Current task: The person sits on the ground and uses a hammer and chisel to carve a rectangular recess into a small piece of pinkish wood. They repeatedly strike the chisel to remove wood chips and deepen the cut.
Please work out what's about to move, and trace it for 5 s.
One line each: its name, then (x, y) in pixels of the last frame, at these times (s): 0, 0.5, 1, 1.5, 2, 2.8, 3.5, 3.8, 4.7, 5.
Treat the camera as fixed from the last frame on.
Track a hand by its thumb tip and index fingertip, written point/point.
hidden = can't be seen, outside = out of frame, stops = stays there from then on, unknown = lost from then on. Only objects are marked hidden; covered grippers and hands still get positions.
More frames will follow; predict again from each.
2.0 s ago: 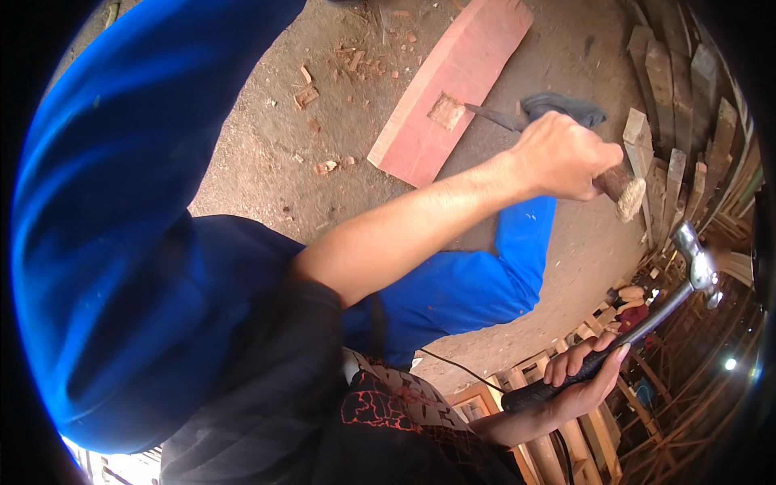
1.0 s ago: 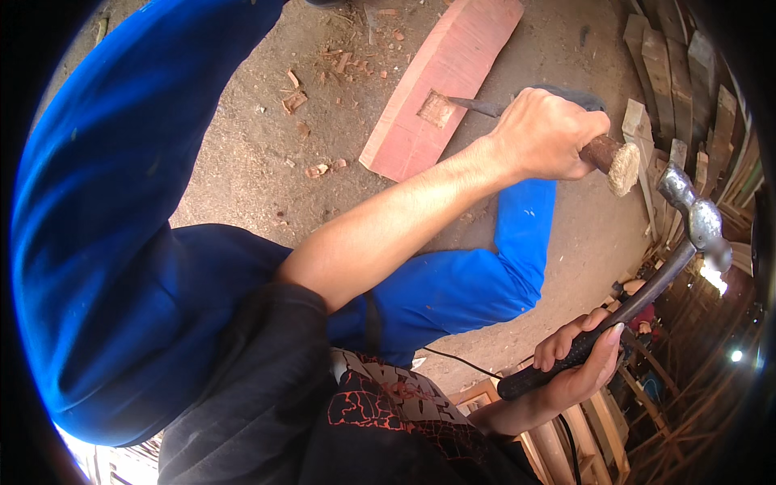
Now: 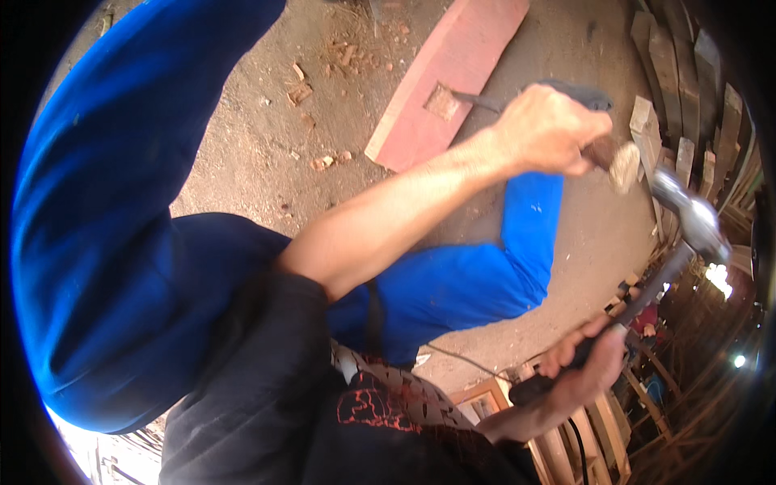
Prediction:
wooden-handled chisel: (552, 129) (556, 119) (557, 134) (553, 128) (557, 125) (555, 118) (554, 113) (551, 112) (551, 125) (551, 123)
ball-peen hammer with black grip: (633, 308) (622, 303) (610, 306) (624, 310) (667, 358) (664, 339) (667, 358) (690, 366) (610, 312) (618, 319)
left hand: (579, 139)/(591, 122) (586, 142)/(598, 124) (584, 157)/(595, 142) (580, 151)/(597, 134) (585, 144)/(601, 126) (587, 136)/(601, 117) (589, 128)/(598, 110) (588, 130)/(591, 109) (578, 151)/(595, 126) (580, 145)/(597, 124)
right hand: (632, 329)/(592, 329) (620, 326)/(583, 322) (607, 325)/(570, 320) (619, 328)/(584, 320) (663, 372)/(640, 351) (662, 358)/(632, 336) (674, 360)/(647, 338) (695, 368)/(669, 346) (609, 328)/(574, 328) (616, 338)/(584, 333)

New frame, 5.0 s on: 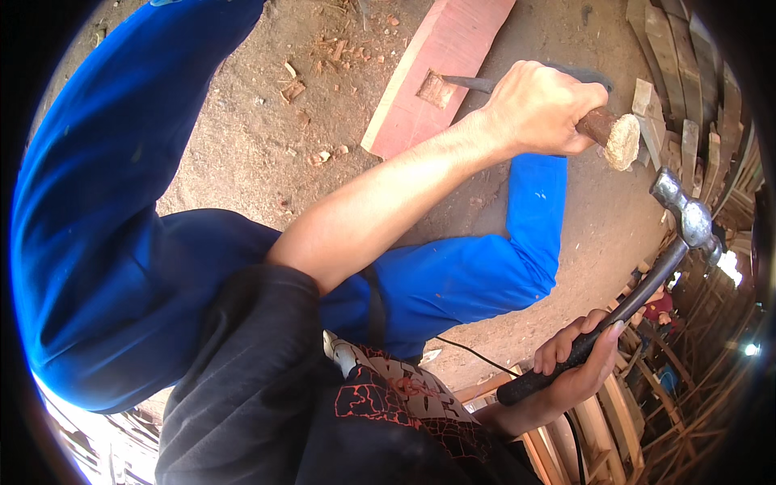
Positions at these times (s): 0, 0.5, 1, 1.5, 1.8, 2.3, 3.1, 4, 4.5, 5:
wooden-handled chisel: (543, 107) (541, 101) (531, 87) (541, 85) (549, 106) (545, 98) (547, 96) (545, 89) (538, 79) (545, 80)
ball-peen hammer with black grip: (627, 308) (660, 394) (633, 281) (639, 284) (636, 286) (630, 282) (636, 287) (685, 358) (695, 361) (697, 358)
left hand: (576, 127)/(591, 104) (575, 114)/(583, 99) (570, 114)/(578, 97) (579, 107)/(584, 88) (582, 125)/(596, 108) (579, 118)/(592, 97) (582, 116)/(596, 94) (580, 106)/(592, 83) (582, 98)/(584, 78) (588, 101)/(590, 79)
right hand: (626, 328)/(592, 323) (666, 401)/(639, 362) (635, 300)/(597, 310) (642, 301)/(602, 304) (639, 300)/(605, 300) (636, 297)/(595, 301) (638, 305)/(598, 307) (693, 366)/(665, 350) (700, 367)/(671, 346) (714, 341)/(680, 322)

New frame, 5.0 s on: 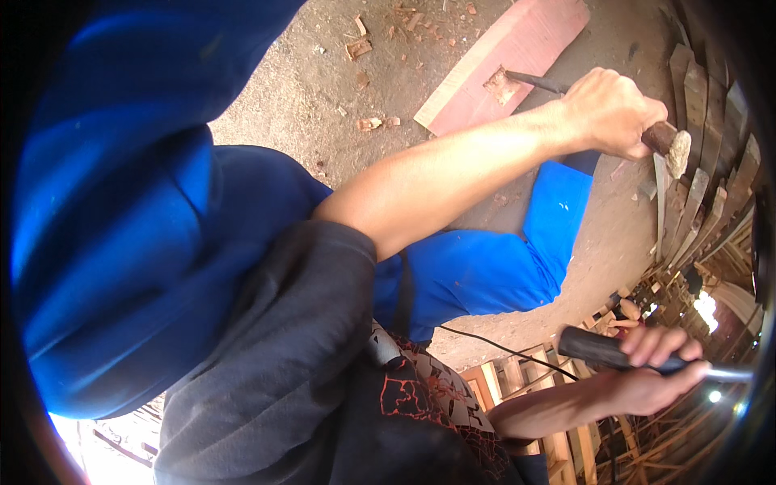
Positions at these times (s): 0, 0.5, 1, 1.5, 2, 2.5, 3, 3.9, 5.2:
wooden-handled chisel: (604, 109) (601, 97) (603, 119) (603, 115) (603, 112) (600, 117) (592, 98) (586, 175) (584, 150)
ball-peen hammer with black grip: (691, 369) (658, 274) (657, 318) (658, 310) (660, 306) (658, 307) (703, 317) (597, 304) (600, 277)
left hand: (636, 139)/(643, 122) (633, 131)/(638, 114) (632, 150)/(645, 132) (632, 144)/(646, 126) (634, 139)/(647, 121) (627, 146)/(638, 130) (621, 123)/(629, 106) (599, 212)/(614, 196) (594, 173)/(612, 166)
right hand: (704, 358)/(682, 337) (651, 279)/(619, 287) (657, 331)/(624, 330) (656, 324)/(622, 324) (660, 330)/(625, 327) (655, 323)/(624, 329) (706, 323)/(679, 322) (601, 313)/(576, 314) (599, 288)/(573, 288)

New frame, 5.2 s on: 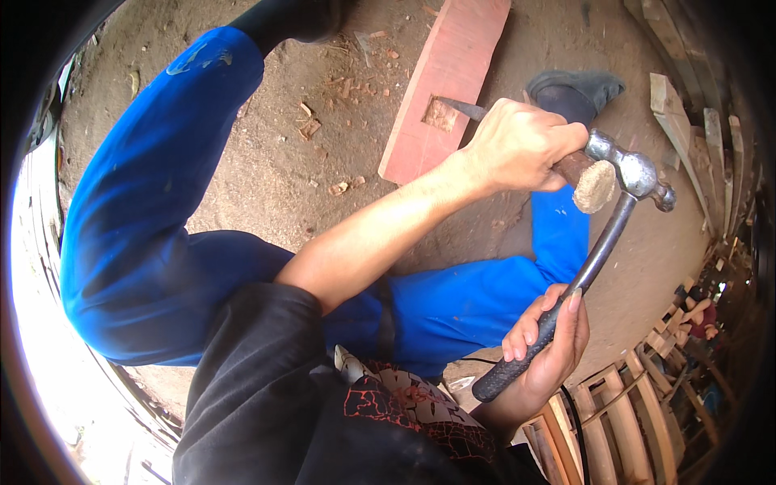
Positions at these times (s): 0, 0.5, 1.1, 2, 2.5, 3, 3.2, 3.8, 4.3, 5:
wooden-handled chisel: (525, 142) (523, 129) (517, 122) (515, 121) (515, 111) (521, 99) (516, 100) (521, 110) (519, 108) (512, 106)
ball-peen hammer with black grip: (583, 279) (586, 273) (584, 269) (583, 268) (690, 412) (694, 358) (715, 399) (667, 334) (668, 349) (653, 375)
left hand: (551, 162)/(560, 144) (553, 150)/(558, 128) (551, 142)/(557, 121) (552, 139)/(556, 116) (557, 126)/(559, 105) (560, 120)/(560, 96) (557, 111)/(557, 86) (559, 125)/(566, 101) (558, 122)/(565, 99) (553, 123)/(559, 101)
right hand: (584, 294)/(551, 301) (594, 289)/(553, 297) (594, 283)/(550, 293) (591, 284)/(549, 292) (695, 428)/(662, 402) (693, 373)/(647, 368) (707, 418)/(670, 392) (643, 372)/(599, 361) (650, 388)/(603, 373) (633, 370)/(586, 358)

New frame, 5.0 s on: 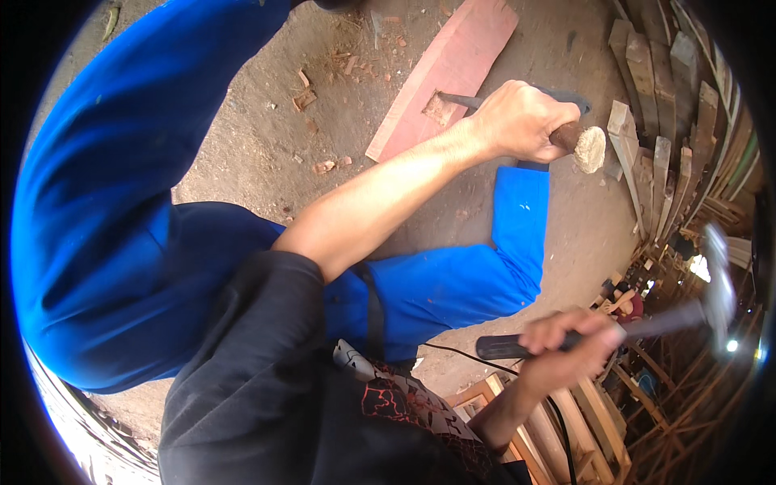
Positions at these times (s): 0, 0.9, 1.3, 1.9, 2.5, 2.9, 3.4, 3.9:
wooden-handled chisel: (521, 119) (529, 179) (540, 66) (539, 79) (533, 83) (529, 87) (535, 92) (544, 92)
ball-peen hammer with black grip: (630, 330) (463, 284) (442, 265) stops
left hand: (552, 140)/(564, 125) (552, 194)/(557, 187) (575, 46)/(551, 58) (563, 67)/(545, 77) (559, 65)/(536, 79) (558, 64)/(534, 72) (566, 70)/(539, 79) (564, 76)/(547, 87)
right hand: (615, 327)/(577, 323) (466, 280)/(449, 293) (436, 259)/(428, 272) stops

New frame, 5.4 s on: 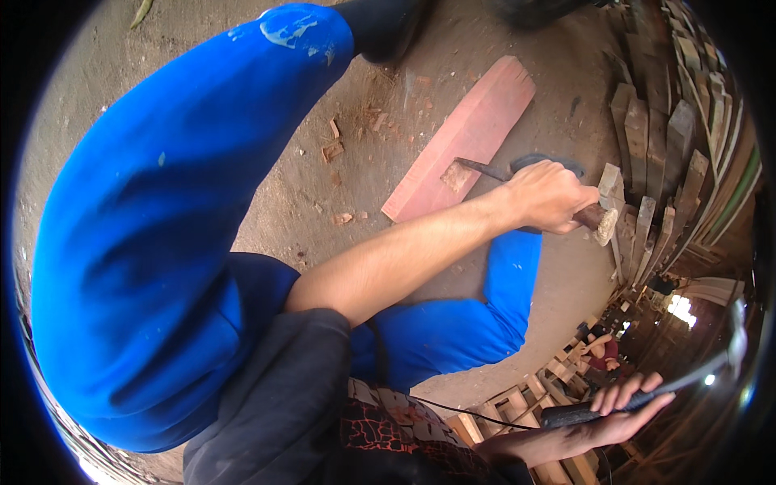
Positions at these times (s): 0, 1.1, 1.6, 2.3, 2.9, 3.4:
wooden-handled chisel: (541, 194) (543, 182) (547, 169) (496, 127) (562, 130) (555, 169)
ball-peen hammer with black grip: (664, 389) (637, 343) (602, 297) (508, 298) (426, 298) (423, 298)
left hand: (573, 219)/(573, 203) (578, 203)/(579, 188) (582, 198)/(582, 182) (560, 77)/(547, 82) (596, 119)/(582, 124) (582, 152)/(561, 163)
right hand: (666, 395)/(644, 382) (646, 349)/(619, 343) (616, 309)/(580, 320) (515, 296)/(488, 312) (425, 296)/(412, 317) (424, 292)/(410, 314)

